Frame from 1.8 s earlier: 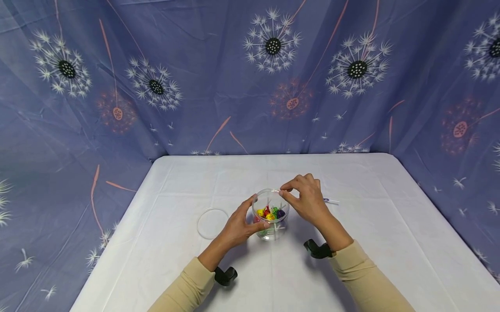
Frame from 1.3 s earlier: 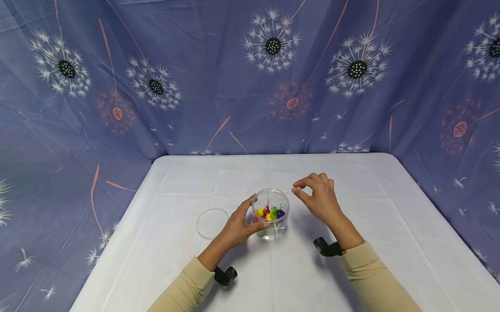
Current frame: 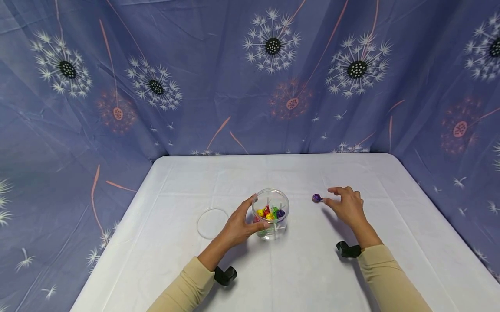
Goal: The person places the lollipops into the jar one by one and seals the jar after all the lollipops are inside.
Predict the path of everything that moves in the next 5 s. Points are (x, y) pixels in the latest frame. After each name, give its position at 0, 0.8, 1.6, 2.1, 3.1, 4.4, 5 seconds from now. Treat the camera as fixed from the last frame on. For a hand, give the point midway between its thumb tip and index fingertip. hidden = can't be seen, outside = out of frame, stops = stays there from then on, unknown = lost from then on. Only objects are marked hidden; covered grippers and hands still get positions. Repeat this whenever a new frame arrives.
purple lollipop: (318, 198) (319, 198) (318, 198) (319, 199) (307, 189) (274, 195) (266, 203)
right hand: (332, 195) (333, 202) (334, 203) (335, 200) (321, 187) (287, 192) (275, 198)

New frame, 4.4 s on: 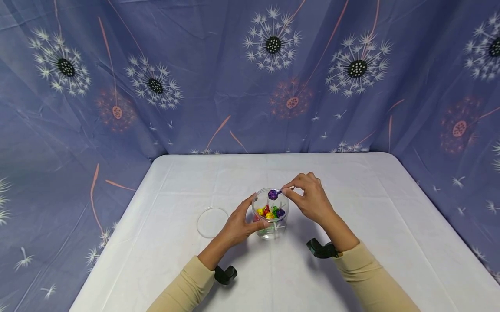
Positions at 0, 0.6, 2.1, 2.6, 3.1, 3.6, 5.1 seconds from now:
purple lollipop: (274, 194) (266, 202) (262, 211) stops
right hand: (287, 192) (275, 198) (273, 196) (287, 189) (293, 196) (290, 203) (282, 209)

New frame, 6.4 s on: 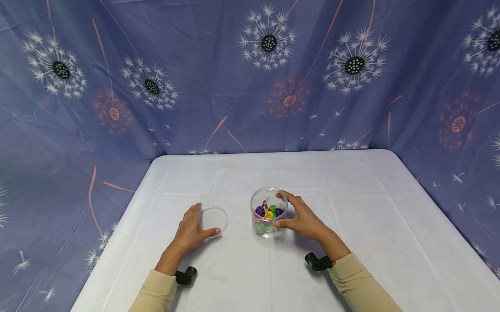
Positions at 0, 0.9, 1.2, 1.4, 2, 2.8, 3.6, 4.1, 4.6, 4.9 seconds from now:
clear round jar lid: (212, 222) (213, 222) (212, 222) (212, 221) (222, 214) (233, 207) (236, 196) (249, 188) (260, 191) (269, 198)
left hand: (213, 217) (214, 223) (214, 223) (213, 221) (221, 212) (234, 206) (241, 193) (255, 188) (266, 190) (272, 195)

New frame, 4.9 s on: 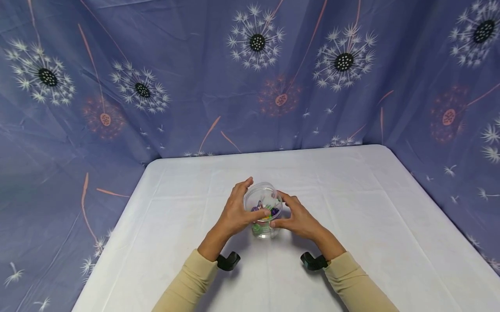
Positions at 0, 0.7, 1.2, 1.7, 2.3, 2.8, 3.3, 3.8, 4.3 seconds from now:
left hand: (265, 195) (266, 203) (263, 206) (264, 206) (264, 207) (264, 206) (261, 203) (259, 207) (262, 207)

